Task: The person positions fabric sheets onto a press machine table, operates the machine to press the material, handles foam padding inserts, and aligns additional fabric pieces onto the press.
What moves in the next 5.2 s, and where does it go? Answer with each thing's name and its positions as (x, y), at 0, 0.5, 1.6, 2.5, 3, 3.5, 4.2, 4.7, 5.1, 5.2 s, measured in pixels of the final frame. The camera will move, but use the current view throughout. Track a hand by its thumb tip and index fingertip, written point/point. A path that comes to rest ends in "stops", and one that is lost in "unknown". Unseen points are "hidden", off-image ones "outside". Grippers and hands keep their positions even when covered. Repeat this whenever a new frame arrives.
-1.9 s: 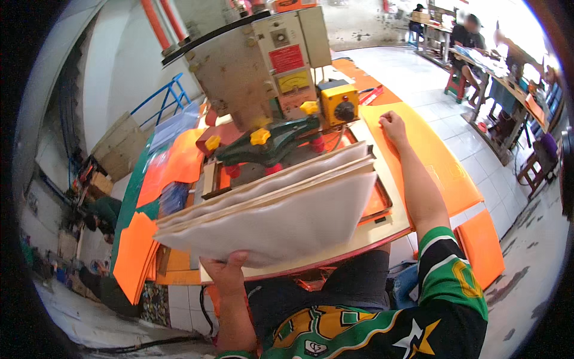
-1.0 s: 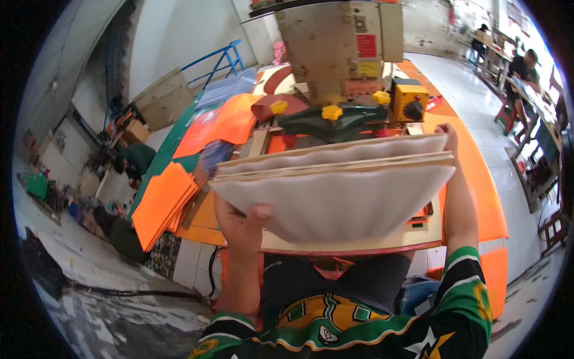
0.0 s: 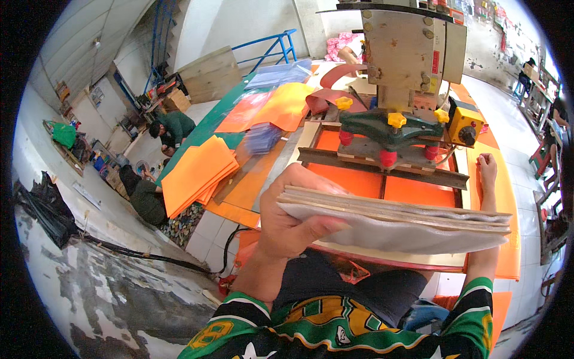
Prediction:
stack of white foam padding inserts: (395, 224) (397, 211) (428, 186) (389, 188) (213, 149) (210, 168) (218, 162) (211, 162) (224, 151) (224, 151)
left hand: (342, 223)/(326, 191) (343, 210)/(324, 179) (346, 187)/(337, 164) (343, 228)/(340, 210) (210, 190)/(218, 176) (199, 179)/(202, 178) (212, 181)/(222, 180) (213, 187)/(222, 186) (258, 151)/(259, 151) (272, 139)/(270, 139)

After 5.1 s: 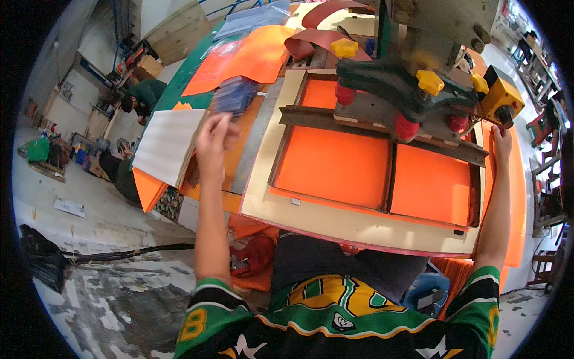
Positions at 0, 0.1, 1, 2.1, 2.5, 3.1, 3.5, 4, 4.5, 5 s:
orange fabric sheet: (240, 59) (240, 59) (238, 56) (233, 58) (210, 48) (208, 49) (238, 119) (271, 182) (303, 193) (319, 203)
left hand: (226, 119)/(228, 118) (243, 101)/(241, 100) (248, 78)/(248, 74) (222, 51)/(215, 51) (175, 48)/(171, 52) (158, 64)/(160, 69) (123, 167)/(128, 156) (195, 275)/(188, 261) (269, 292)/(268, 286) (318, 301)/(325, 302)
right hand: (495, 125)/(495, 123) (495, 125)/(495, 123) (489, 123)/(488, 122) (494, 126)/(493, 122) (493, 124)/(492, 123) (492, 123)/(491, 123) (493, 124)/(491, 123) (483, 120)/(484, 115) (489, 134)/(488, 127) (522, 163)/(512, 173)

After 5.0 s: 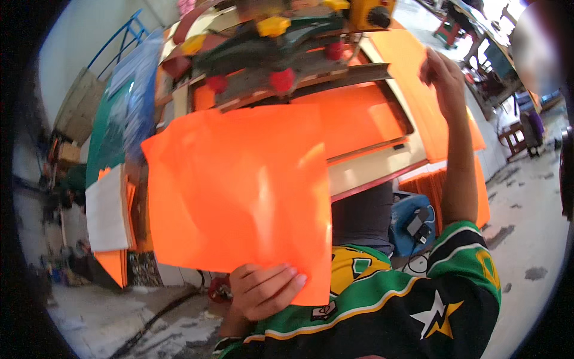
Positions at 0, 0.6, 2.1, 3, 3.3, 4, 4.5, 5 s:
orange fabric sheet: (247, 193) (251, 204) (340, 176) (343, 220) (348, 218) (341, 193) (333, 175) (338, 171)
left hand: (295, 282)/(301, 280) (326, 287)/(330, 283) (227, 225)/(213, 214) (232, 218)/(212, 218) (232, 219)/(216, 224) (215, 225)/(207, 230) (187, 216)/(185, 217) (208, 207)/(207, 208)
right hand: (430, 53)/(424, 68) (346, 131)/(337, 148) (437, 100)/(432, 85) (486, 199)/(480, 191) (483, 226)/(473, 184) (455, 162)/(442, 140) (439, 123)/(435, 119) (416, 125)/(417, 123)

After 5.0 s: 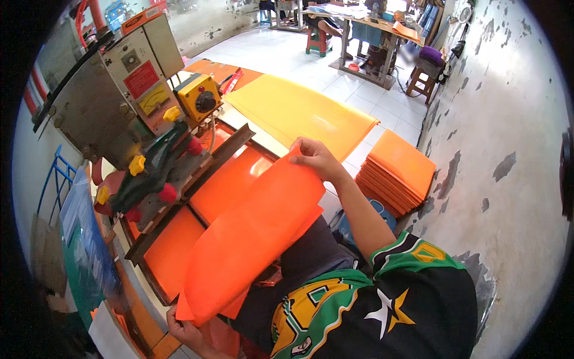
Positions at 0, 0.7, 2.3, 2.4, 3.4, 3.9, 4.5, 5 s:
orange fabric sheet: (251, 235) (256, 235) (250, 233) (249, 233) (237, 249) (240, 249) stops
right hand: (292, 159)/(294, 155) (294, 155)/(298, 159) (300, 148)/(293, 155) (300, 148)/(294, 155) (297, 154)/(302, 152) (303, 144)/(310, 154) (301, 146)/(304, 154) (301, 147)/(303, 153)

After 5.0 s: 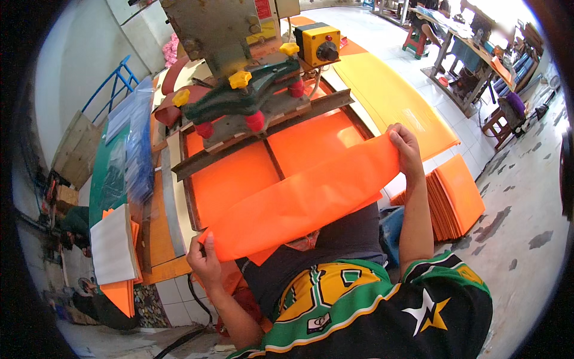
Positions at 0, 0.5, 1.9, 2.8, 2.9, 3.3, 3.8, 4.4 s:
orange fabric sheet: (303, 199) (308, 199) (309, 208) (310, 206) (310, 206) (310, 205) (304, 207) (296, 211)
left hand: (209, 235)/(209, 236) (207, 236)/(208, 242) (201, 240)/(204, 243) (200, 244)/(202, 242) (200, 245)/(201, 242) (202, 244)/(204, 243) (208, 244)/(207, 242) (212, 243)/(211, 241)
right hand: (393, 132)/(391, 139) (386, 137)/(389, 139) (396, 137)/(399, 143) (403, 142)/(406, 146) (403, 142)/(406, 146) (404, 140)/(406, 146) (409, 141)/(411, 144) (410, 137)/(411, 141)

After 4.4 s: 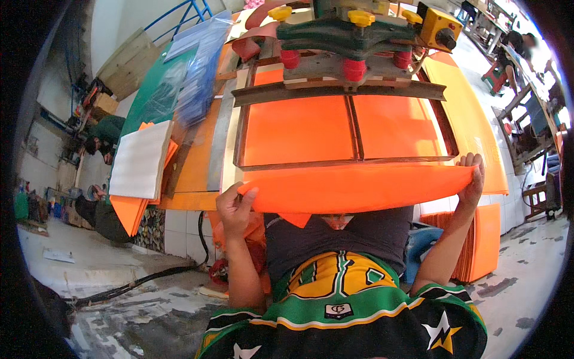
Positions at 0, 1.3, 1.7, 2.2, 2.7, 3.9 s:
orange fabric sheet: (354, 188) (366, 187) (360, 189) (369, 186) (375, 186) (375, 186)
left hand: (253, 188)/(252, 186) (241, 186)/(244, 185) (249, 187)/(250, 190) (244, 188)/(247, 189) stops

